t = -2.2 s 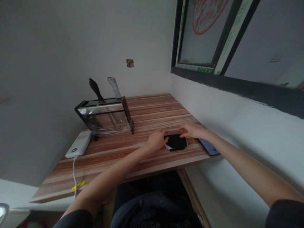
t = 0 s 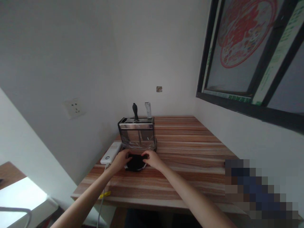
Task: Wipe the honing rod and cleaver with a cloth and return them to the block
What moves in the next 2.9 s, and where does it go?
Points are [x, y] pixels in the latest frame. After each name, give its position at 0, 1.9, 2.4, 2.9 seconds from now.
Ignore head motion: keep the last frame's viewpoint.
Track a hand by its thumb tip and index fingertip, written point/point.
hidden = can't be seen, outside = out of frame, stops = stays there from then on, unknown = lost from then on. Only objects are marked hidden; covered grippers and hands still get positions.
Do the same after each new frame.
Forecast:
right hand: [145, 161]/[141, 157] [167, 148]/[163, 151] stops

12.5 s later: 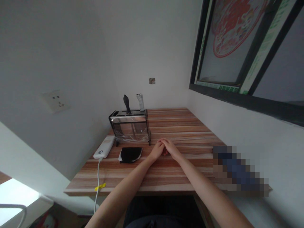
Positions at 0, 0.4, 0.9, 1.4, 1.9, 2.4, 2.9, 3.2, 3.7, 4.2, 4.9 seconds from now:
black cloth with white edges: [131, 155] [131, 155] [131, 155] [130, 155] [132, 154] [153, 155] [166, 156] stops
right hand: [161, 140]/[157, 143] [160, 140]/[157, 143] [153, 141]/[151, 146] [138, 152]/[140, 148] [141, 150]/[142, 148] [160, 150]/[159, 144] [173, 151]/[172, 147] [173, 153]/[172, 148] [164, 133]/[165, 129] [144, 127]/[147, 115] [143, 126]/[144, 116]

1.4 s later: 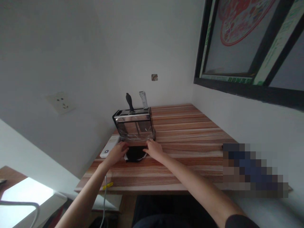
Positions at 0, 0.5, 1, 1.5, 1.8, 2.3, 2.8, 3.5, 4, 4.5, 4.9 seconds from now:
black cloth with white edges: [136, 154] [138, 153] [159, 154] [172, 155] stops
clear knife block with black and steel frame: [135, 125] [135, 125] [135, 125] [135, 125] [135, 125] [135, 125] [135, 126] [134, 125] [142, 121] [163, 122] [167, 124]
honing rod with black handle: [132, 111] [132, 111] [132, 111] [132, 111] [132, 111] [132, 111] [132, 111] [132, 111] [140, 104] [161, 105] [166, 107]
left hand: [128, 148]/[129, 146] [131, 149]/[130, 148] [151, 149]/[153, 146] [163, 150]/[166, 148] [162, 151]/[166, 149] [117, 126]/[119, 125] [119, 126]/[121, 119] [120, 125]/[124, 118] [127, 119]/[129, 113] [148, 121]/[147, 111] [152, 123]/[152, 113]
right hand: [144, 150]/[145, 147] [146, 149]/[147, 146] [166, 148]/[164, 142] [179, 149]/[178, 145] [179, 151]/[178, 146] [169, 131]/[170, 127] [149, 125]/[150, 113] [147, 124]/[147, 114] [157, 119]/[155, 109] [180, 119]/[176, 109] [184, 122]/[181, 111]

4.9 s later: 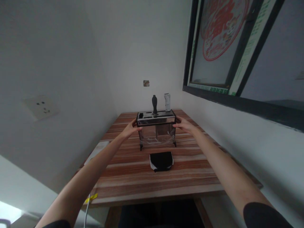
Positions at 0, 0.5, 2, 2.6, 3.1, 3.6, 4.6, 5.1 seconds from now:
honing rod with black handle: [155, 113] [156, 114] [156, 114] [156, 114] [156, 114] [155, 108] [152, 98] [152, 89]
left hand: [143, 128]/[142, 118] [142, 127]/[142, 118] [143, 128]/[143, 119] [135, 108]/[134, 101] [157, 109]/[159, 112] unknown
right hand: [173, 126]/[170, 117] [172, 127]/[169, 118] [172, 127]/[169, 117] [176, 121]/[175, 113] [172, 140]/[171, 142] [167, 145]/[167, 148] [165, 149]/[166, 151] [165, 149]/[166, 152]

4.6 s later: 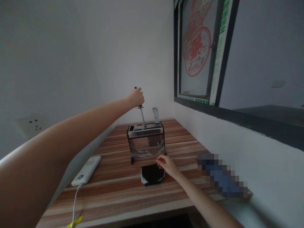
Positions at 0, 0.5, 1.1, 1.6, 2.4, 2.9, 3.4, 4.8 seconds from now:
black cloth with white edges: [152, 174] [152, 174] [152, 174] [152, 174] [152, 172] [157, 174] [160, 180] [152, 183]
honing rod with black handle: [142, 111] [140, 104] [131, 93] [140, 123] [156, 172] [158, 174] [159, 178] [161, 169]
left hand: [143, 103]/[140, 106] [144, 95]/[139, 97] [133, 86]/[122, 85] [124, 123]/[125, 122] [153, 193]/[155, 195] [155, 197]/[158, 196] [157, 199]/[156, 205] [157, 203]/[158, 206]
right hand: [155, 160]/[157, 163] [155, 161]/[157, 163] [156, 161]/[157, 164] [159, 161]/[158, 162] [155, 167]/[156, 166] [162, 167]/[163, 165] [169, 167]/[163, 174] [154, 186]/[149, 183]

